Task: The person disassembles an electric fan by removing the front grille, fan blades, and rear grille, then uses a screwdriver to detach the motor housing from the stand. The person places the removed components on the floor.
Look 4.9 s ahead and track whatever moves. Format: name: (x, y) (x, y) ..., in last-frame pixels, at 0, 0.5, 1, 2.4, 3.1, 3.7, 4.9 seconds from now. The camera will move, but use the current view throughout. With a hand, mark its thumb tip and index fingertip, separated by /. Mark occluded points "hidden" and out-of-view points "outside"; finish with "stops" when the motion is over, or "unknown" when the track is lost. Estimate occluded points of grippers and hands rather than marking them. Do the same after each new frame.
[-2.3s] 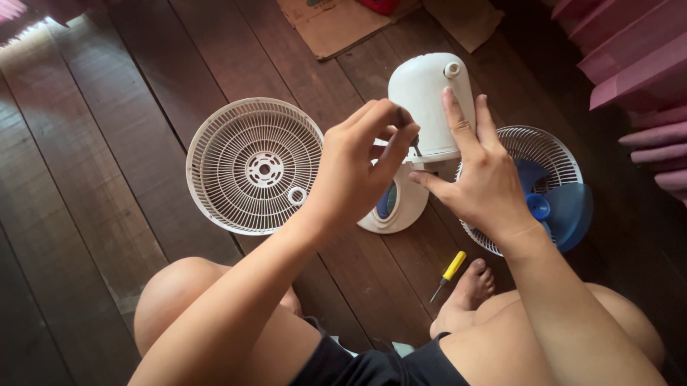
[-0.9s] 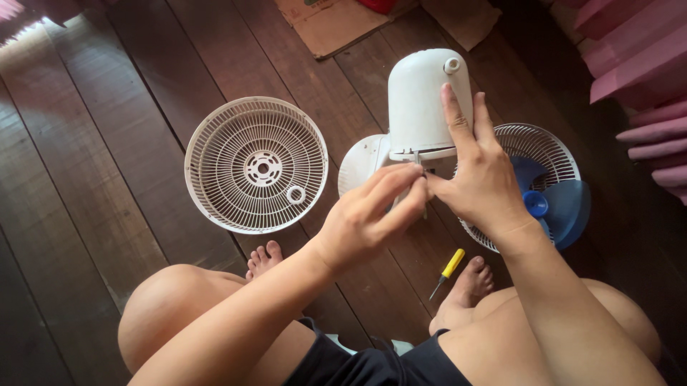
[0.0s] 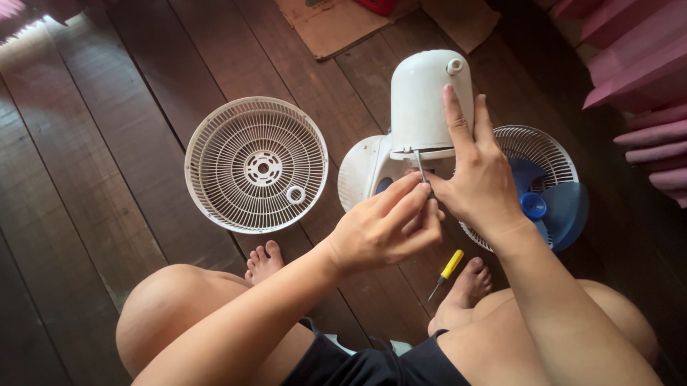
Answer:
white fan body with motor housing and stand: (425, 118) (426, 117) (425, 119) (415, 105) (402, 108) (405, 108) (413, 107)
thin black screwdriver: (423, 177) (425, 180) (422, 174) (359, 117) (385, 113) (356, 153) (385, 180)
left hand: (419, 207)/(433, 211) (429, 213)/(426, 226) (426, 223)/(451, 208) (342, 101)/(348, 101) (375, 94)/(384, 99) (336, 156)/(341, 156) (386, 196)/(385, 193)
right hand: (412, 174)/(450, 84) (408, 170)/(452, 85) (416, 168)/(452, 87) (427, 149)/(454, 72) (412, 153)/(436, 74) (407, 153)/(437, 74) (392, 158)/(445, 78)

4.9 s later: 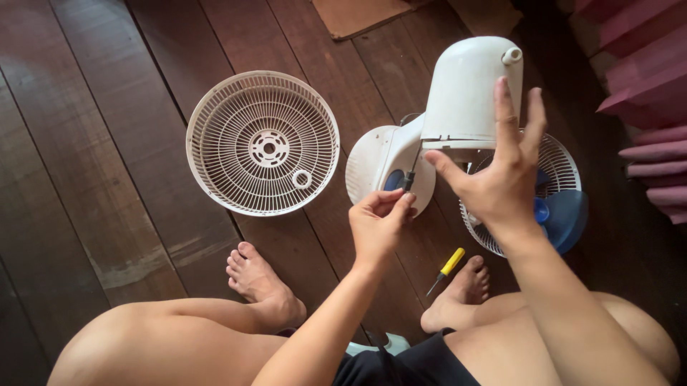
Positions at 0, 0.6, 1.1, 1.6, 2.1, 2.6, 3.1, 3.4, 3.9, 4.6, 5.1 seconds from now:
white fan body with motor housing and stand: (467, 109) (470, 106) (467, 110) (468, 109) (476, 109) (476, 102) (479, 96) (441, 92) (427, 94) (440, 121) (434, 116)
thin black screwdriver: (409, 180) (420, 180) (413, 184) (368, 160) (396, 176) (546, 171) (498, 200) (484, 173) (451, 136) (450, 161) (448, 183)
left hand: (409, 198)/(406, 193) (425, 198)/(421, 197) (403, 200)/(403, 199) (359, 175)/(359, 172) (395, 183)/(399, 179) (486, 145)/(434, 103) (501, 129)/(453, 20) (461, 125)/(429, 16) (440, 125)/(420, 22) (442, 157)/(442, 53) (451, 147)/(424, 49)
right hand: (428, 159)/(504, 83) (427, 152)/(508, 86) (430, 154)/(506, 83) (428, 152)/(509, 77) (528, 174)/(545, 137) (545, 201)/(545, 179) (495, 210)/(502, 188) (488, 186)/(487, 171) (461, 144)/(457, 131) (454, 168)/(448, 156) (450, 191)/(445, 175)

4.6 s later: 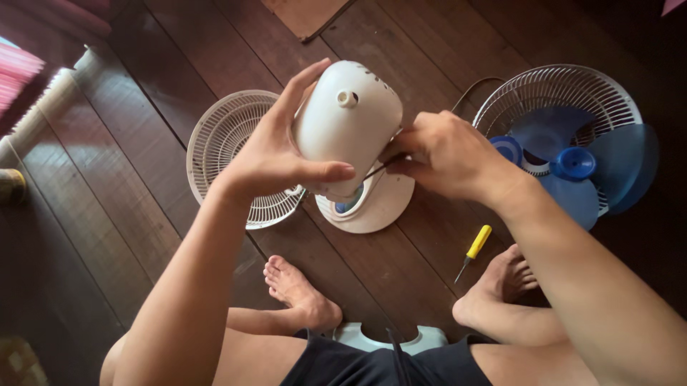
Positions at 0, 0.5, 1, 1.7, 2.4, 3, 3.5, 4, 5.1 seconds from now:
white fan body with motor housing and stand: (343, 134) (340, 129) (344, 127) (348, 121) (349, 144) (340, 142) (355, 143) (362, 144) (380, 147)
thin black screwdriver: (389, 163) (396, 187) (393, 199) (402, 195) (428, 173) (408, 132) (419, 121) (423, 123) (434, 192)
left hand: (347, 176)/(325, 61) (356, 162)/(311, 61) (363, 152)/(301, 64) (373, 142)/(296, 74) (378, 193)/(282, 137) (371, 196)/(275, 137) (350, 190)/(312, 155) (363, 196)/(326, 173) (365, 191)/(330, 146)
right hand: (395, 170)/(385, 158) (399, 195)/(393, 178) (395, 209)/(394, 199) (410, 207)/(414, 197) (394, 172)/(420, 130) (355, 151)/(374, 115) (379, 141)/(401, 85) (395, 143)/(409, 102) (403, 194)/(409, 157)

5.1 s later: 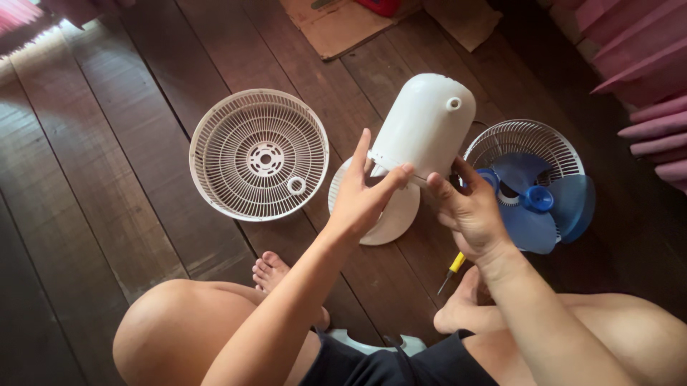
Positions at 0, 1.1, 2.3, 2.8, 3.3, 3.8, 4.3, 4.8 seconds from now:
white fan body with motor housing and stand: (419, 137) (437, 127) (432, 123) (448, 99) (458, 83) (464, 89) (451, 125) (453, 126)
thin black screwdriver: (456, 180) (490, 124) (352, 157) (358, 152) (403, 138) (424, 125) (430, 152) (429, 169)
left hand: (404, 169)/(365, 134) (387, 155)/(404, 146) (352, 171)/(349, 153) (358, 157)/(354, 150) (398, 145)/(393, 138) (412, 129)/(416, 117) (421, 160)/(430, 145) (413, 180)/(425, 168)
right hand: (437, 176)/(434, 152) (486, 131)/(480, 120) (438, 141)/(503, 80) (439, 84)/(488, 8) (454, 63)/outside (467, 80)/(493, 4) (457, 132)/(483, 51) (458, 126)/(496, 50)

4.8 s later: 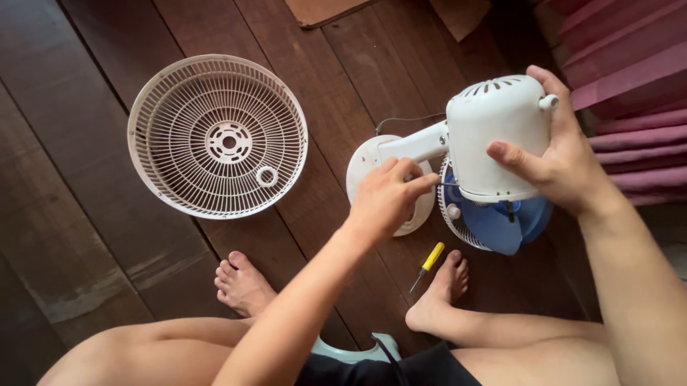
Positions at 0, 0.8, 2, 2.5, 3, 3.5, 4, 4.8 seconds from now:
white fan body with motor housing and stand: (483, 148) (495, 146) (503, 146) (505, 150) (500, 141) (484, 141) stops
thin black screwdriver: (438, 183) (431, 198) (473, 116) (479, 114) (470, 98) (459, 97) (456, 114) (521, 220)
left hand: (420, 193)/(434, 182) (437, 204)/(436, 190) (538, 136)/(452, 89) (537, 139)/(463, 84) (525, 123)/(457, 79) (518, 114)/(434, 99) (479, 106)/(458, 91) (486, 219)/(472, 184)
right hand: (494, 151)/(534, 72) (524, 180)/(543, 138) (508, 179)/(532, 135) (511, 187)/(533, 141) (507, 181)/(518, 151) (470, 190)/(503, 158) (564, 177)/(563, 147) (541, 209)/(519, 201)

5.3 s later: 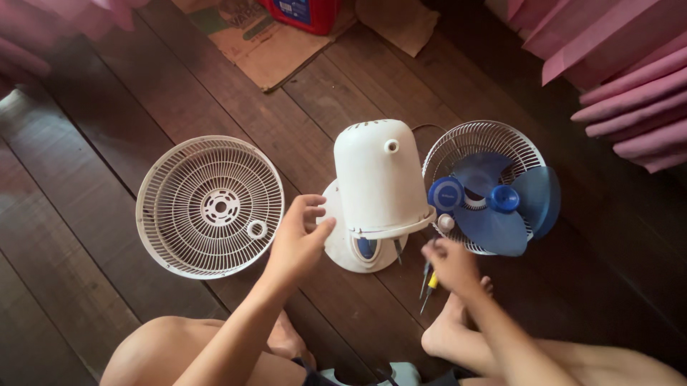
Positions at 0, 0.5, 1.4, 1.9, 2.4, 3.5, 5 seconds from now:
white fan body with motor housing and stand: (381, 191) (381, 191) (381, 212) (391, 213) (414, 223) (368, 242) (369, 240)
yellow-handled screwdriver: (432, 285) (432, 285) (431, 277) (439, 303) outside hidden hidden
left hand: (332, 221)/(321, 199) (349, 242)/(333, 167) (368, 195)/(369, 189) (381, 191)/(381, 183) (444, 223)/(438, 212) (393, 240)/(383, 225) (383, 234)/(371, 223)
right hand: (426, 246)/(431, 245) (421, 267)/(429, 261) (424, 279)/(437, 259) (426, 293)/(424, 269) (505, 295)/(493, 248) (641, 273)/(652, 216) (525, 270)/(555, 214)

